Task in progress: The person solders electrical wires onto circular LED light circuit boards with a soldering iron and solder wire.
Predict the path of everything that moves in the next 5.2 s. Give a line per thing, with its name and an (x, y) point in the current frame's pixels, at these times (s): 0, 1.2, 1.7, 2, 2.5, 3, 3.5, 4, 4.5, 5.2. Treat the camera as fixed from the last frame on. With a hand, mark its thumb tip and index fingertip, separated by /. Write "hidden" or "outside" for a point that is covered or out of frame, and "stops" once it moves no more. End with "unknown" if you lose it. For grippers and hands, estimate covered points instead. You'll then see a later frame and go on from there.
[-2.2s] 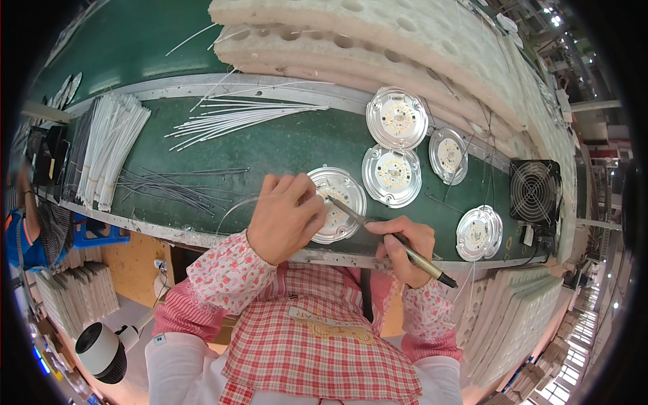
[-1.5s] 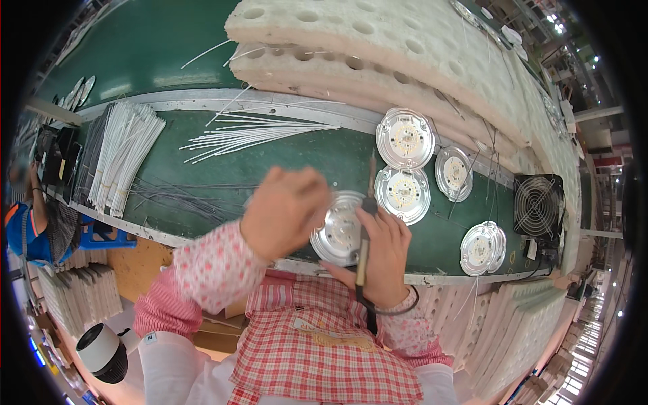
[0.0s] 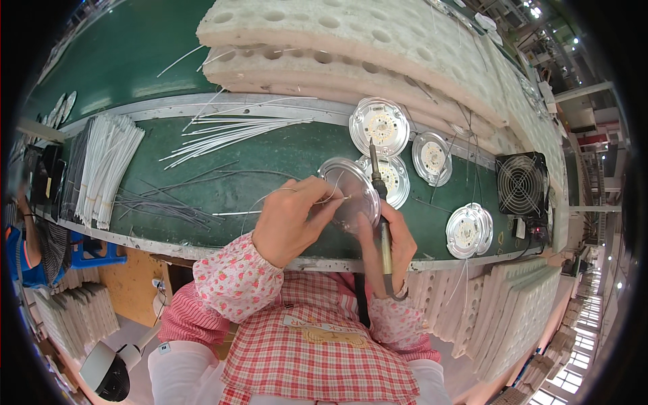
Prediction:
soldering iron: (382, 208) (365, 186) (385, 199) (364, 199) (379, 255) (377, 256) (379, 254) (382, 244) (385, 243) (463, 236)
thin solder wire: (278, 190) (252, 205) (254, 216) (249, 207) (250, 210) (254, 209) (256, 208) (257, 207) (249, 239) (319, 190)
round LED board: (349, 194) (333, 206) (347, 216) (329, 218) (319, 215) (319, 215) (319, 215) (319, 215) (319, 215) (446, 229)
white wire: (243, 213) (233, 220) (238, 248) (228, 235) (217, 241) (219, 239) (219, 239) (219, 238) (216, 240) (384, 239)
left hand: (335, 207)/(338, 197) (317, 203)/(312, 209) (325, 214)/(333, 210) (327, 219)/(311, 206) (300, 229)/(295, 229) (304, 230)/(297, 229) (305, 228)/(301, 228) (305, 226)/(299, 224) (279, 234)/(310, 209) (361, 206)/(369, 196)
right hand: (360, 219)/(372, 200) (304, 232)/(360, 172) (309, 247)/(385, 179) (298, 249)/(355, 187) (364, 248)/(361, 230) (365, 252)/(355, 243) (365, 249)/(355, 241) (371, 237)/(358, 231) (382, 238)/(366, 233) (426, 246)/(469, 216)

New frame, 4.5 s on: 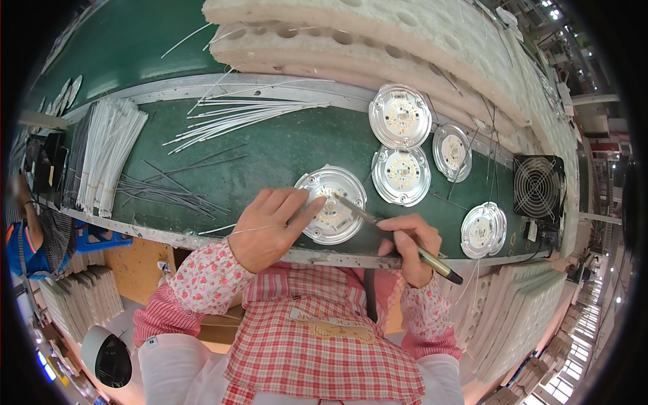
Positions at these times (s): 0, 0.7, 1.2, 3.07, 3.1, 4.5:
soldering iron: (401, 240) (479, 237) (392, 217) (396, 208) (396, 208) (401, 252)
thin solder wire: (258, 228) (334, 179) (309, 227) (257, 198) (256, 198) (270, 205)
round LED board: (331, 206) (463, 228) (479, 231) stops
round LED board: (401, 174) (403, 177) (376, 197) (351, 220) (351, 220) (342, 205)
white wire: (223, 229) (401, 236) (450, 241) stops
gray wire: hidden hidden hidden (341, 183) (341, 183) (238, 208)
left hand: (289, 223)/(324, 199) (378, 198)/(387, 188) (355, 244)/(349, 239) (328, 218)/(333, 210) (327, 218)/(333, 211) (324, 222)/(318, 219)
right hand: (398, 234)/(382, 227) (440, 243)/(487, 216) (365, 247)/(370, 230) (318, 266)/(376, 203) (318, 266)/(375, 204) (389, 251)/(377, 236)

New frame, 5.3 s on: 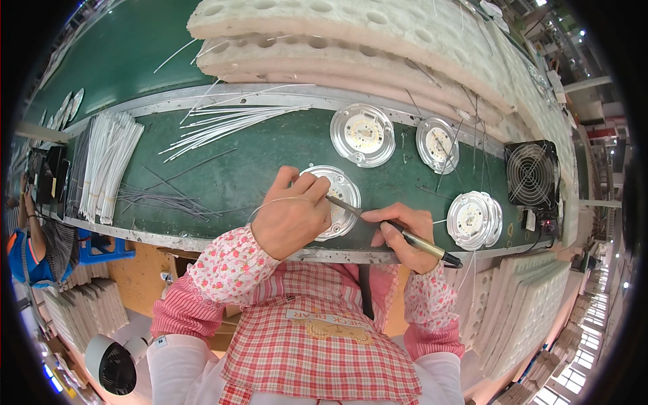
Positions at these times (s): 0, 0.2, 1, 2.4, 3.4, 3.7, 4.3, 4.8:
soldering iron: (397, 231) (392, 231) (362, 238) (387, 208) (374, 192) (368, 214) (384, 249) (387, 244)
thin solder wire: (273, 200) (258, 211) (251, 94) (294, 190) (260, 189) (266, 197) (266, 200) (262, 211)
round LED board: (328, 202) (328, 202) (337, 245) (366, 191) (337, 205) (331, 207) stops
white wire: hidden hidden (230, 127) (256, 203) (236, 210) (231, 201) stops
gray wire: (233, 211) (225, 211) (267, 232) (312, 133) hidden hidden (400, 184) (400, 184)
left hand: (318, 212)/(317, 210) (299, 216)/(313, 200) (286, 112)/(283, 106) (346, 201)/(351, 197) (340, 215)/(316, 201) (315, 209)/(314, 201) (315, 221)/(313, 216) (302, 220)/(317, 205)
right hand: (383, 226)/(368, 218) (383, 229)/(369, 219) (341, 275)/(354, 237) (361, 216)/(378, 188) (324, 231)/(373, 170) (340, 227)/(361, 197) (371, 246)/(363, 233) (374, 237)/(365, 227)

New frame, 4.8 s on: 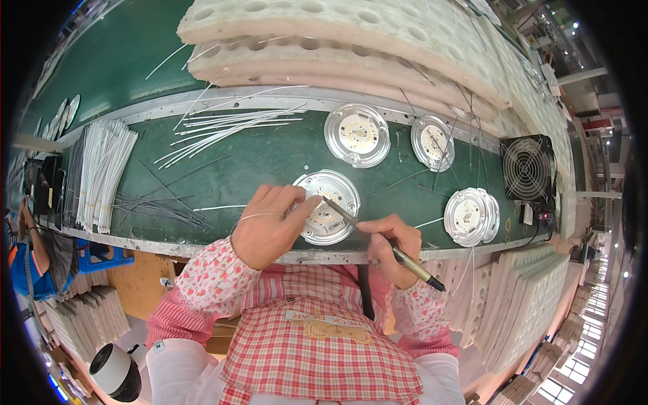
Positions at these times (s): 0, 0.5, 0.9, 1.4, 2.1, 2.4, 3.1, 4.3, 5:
soldering iron: (385, 243) (354, 194) (470, 220) (369, 199) (378, 201) (378, 201) (373, 193) (391, 244) (395, 235)
thin solder wire: (258, 215) (261, 221) (316, 138) (200, 176) (274, 188) (272, 190) (254, 189) (239, 209) (251, 206)
round LED board: (326, 207) (327, 205) (450, 216) (460, 214) stops
round LED board: (356, 135) (356, 135) (356, 138) (329, 221) (360, 217) (363, 218) (337, 224) (329, 204) (329, 204)
white wire: (228, 207) (229, 205) (385, 202) (407, 194) stops
gray wire: hidden hidden hidden hidden (235, 220) (232, 221) (217, 226) (214, 219) (217, 219)
left hand: (299, 222)/(314, 207) (294, 225)/(322, 200) (342, 161)/(356, 144) (229, 168)/(228, 156) (333, 213)/(335, 202) (335, 215)/(338, 206) (321, 209)/(323, 206) (302, 216)/(292, 217) (307, 219)/(302, 217)
right hand: (372, 237)/(362, 227) (309, 239)/(346, 184) (430, 233)/(475, 205) (335, 238)/(367, 176) (375, 266)/(376, 171) (363, 237)/(377, 173) (322, 274)/(364, 180) (379, 241)/(378, 220) (389, 221)/(380, 219)

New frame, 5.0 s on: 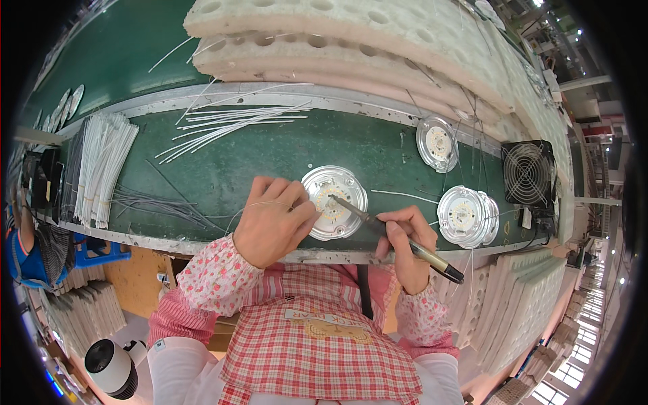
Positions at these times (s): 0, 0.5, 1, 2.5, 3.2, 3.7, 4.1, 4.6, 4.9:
soldering iron: (397, 236) (410, 238) (366, 239) (382, 199) (369, 181) (383, 220) (391, 243) (403, 227) (400, 229)
thin solder wire: (253, 204) (250, 212) (245, 104) (247, 170) (244, 188) (251, 190) (260, 183) (268, 175) (264, 173)
round LED board: (333, 202) (331, 203) (340, 238) (342, 192) stops
white wire: hidden hidden (230, 126) (258, 188) (230, 215) (244, 174) (247, 174) (245, 178) (244, 179)
gray wire: (218, 217) (214, 217) (274, 235) (296, 137) (307, 143) (320, 130) stops
left hand: (309, 218)/(304, 216) (299, 214)/(326, 196) (286, 111)/(284, 102) (324, 194)/(326, 183) (329, 199)/(320, 194) (324, 204)/(315, 201) (326, 203)/(317, 203) (327, 202)/(321, 199) (322, 199)/(329, 189)
right hand: (391, 222)/(382, 219) (401, 230)/(398, 217) (339, 272)/(359, 228) (333, 237)/(368, 176) (311, 233)/(365, 158) (358, 226)/(378, 196) (378, 239)/(372, 226) (395, 219)/(381, 212) (394, 221)/(380, 214)

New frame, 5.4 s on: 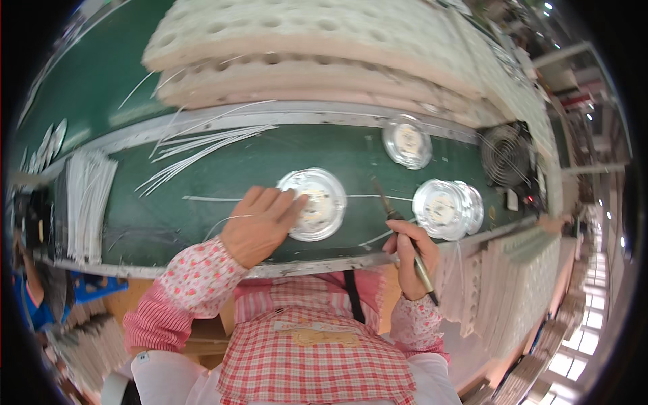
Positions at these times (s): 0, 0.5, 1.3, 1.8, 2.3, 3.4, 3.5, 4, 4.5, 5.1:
soldering iron: (405, 238) (476, 233) (498, 45) outside outside (555, 235) (492, 220) (470, 210) (467, 197) outside
thin solder wire: (233, 217) (230, 173) (197, 181) outside hidden hidden hidden hidden hidden hidden
round LED board: (438, 208) (438, 208) (446, 47) outside outside outside stops
round LED board: (312, 205) (309, 214) outside outside outside stops
round LED board: hidden (453, 196) (453, 196) (453, 196) (453, 196) (453, 196) (453, 196) (421, 202) (385, 32) outside
round LED board: hidden (466, 206) (466, 206) (466, 206) (466, 206) (466, 206) (466, 206) (448, 205) (446, 200) (386, 1)
white wire: (380, 238) (380, 238) (443, 111) (410, 49) (377, 6) hidden hidden hidden hidden hidden
white wire: (380, 196) (380, 196) (426, 99) hidden hidden outside outside outside outside hidden
white wire: (223, 199) (234, 150) (265, 61) (230, 18) outside stops
gray wire: hidden hidden (376, 50) outside (376, 8) outside outside outside outside hidden
gray wire: (281, 149) (278, 151) (357, 33) hidden hidden hidden hidden hidden hidden hidden
left hand: (283, 222)/(309, 200) (291, 212)/(280, 181) outside outside outside (421, 49)/(413, 42) (436, 175)/(433, 166) (405, 208)/(426, 190) (340, 52)/(382, 14) (344, 11)/outside
right hand: (398, 237)/(390, 223) (445, 220)/(491, 221) (475, 36)/(495, 23) outside outside (544, 232)/(554, 215) (472, 236)/(486, 216) (439, 232)/(466, 203) (435, 217)/(465, 183) outside

